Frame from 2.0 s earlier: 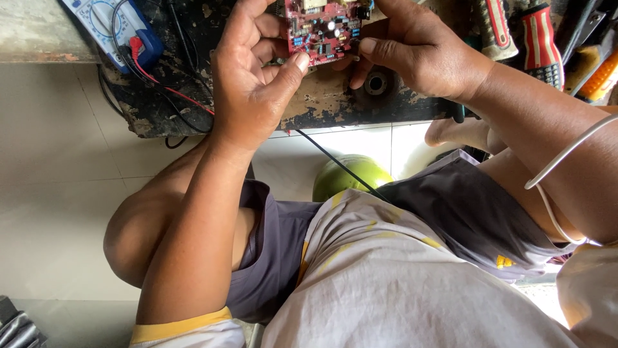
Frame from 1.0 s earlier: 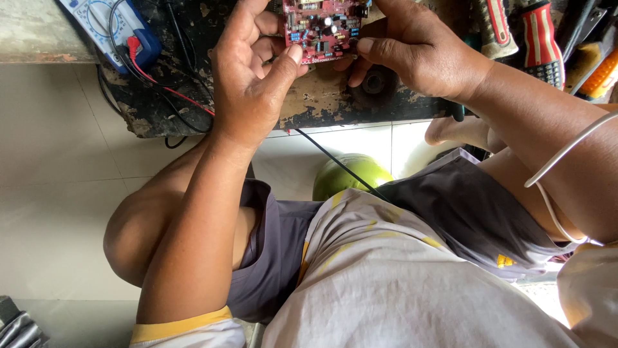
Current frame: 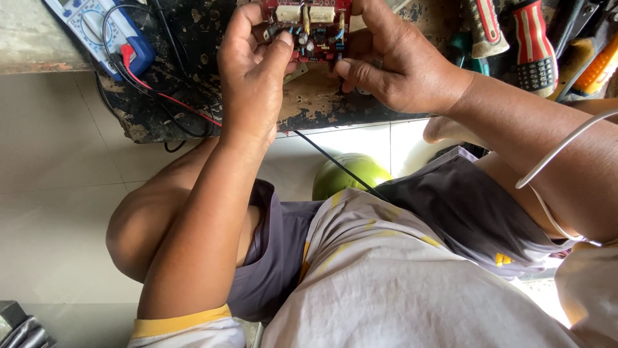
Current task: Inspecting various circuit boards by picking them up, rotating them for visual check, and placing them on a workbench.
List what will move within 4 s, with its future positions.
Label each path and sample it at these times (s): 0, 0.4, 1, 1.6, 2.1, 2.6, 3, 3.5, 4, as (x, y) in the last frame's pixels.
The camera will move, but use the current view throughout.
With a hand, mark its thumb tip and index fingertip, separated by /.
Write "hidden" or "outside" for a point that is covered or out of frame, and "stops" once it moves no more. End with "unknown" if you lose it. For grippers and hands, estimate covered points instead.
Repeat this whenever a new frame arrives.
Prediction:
left hand: (287, 36)/(282, 14) (289, 42)/(284, 16) (287, 51)/(287, 18) (294, 48)/(291, 14) (295, 51)/(292, 14) (276, 32)/(290, 26) (272, 32)/(290, 16) (278, 39)/(291, 29) (277, 30)/(291, 29)
right hand: (338, 67)/outside (337, 66)/(326, 3) (340, 61)/(328, 9) (346, 44)/outside (347, 43)/(332, 1) (346, 42)/(330, 0) (346, 42)/outside (348, 42)/(330, 6) (343, 48)/(329, 13)

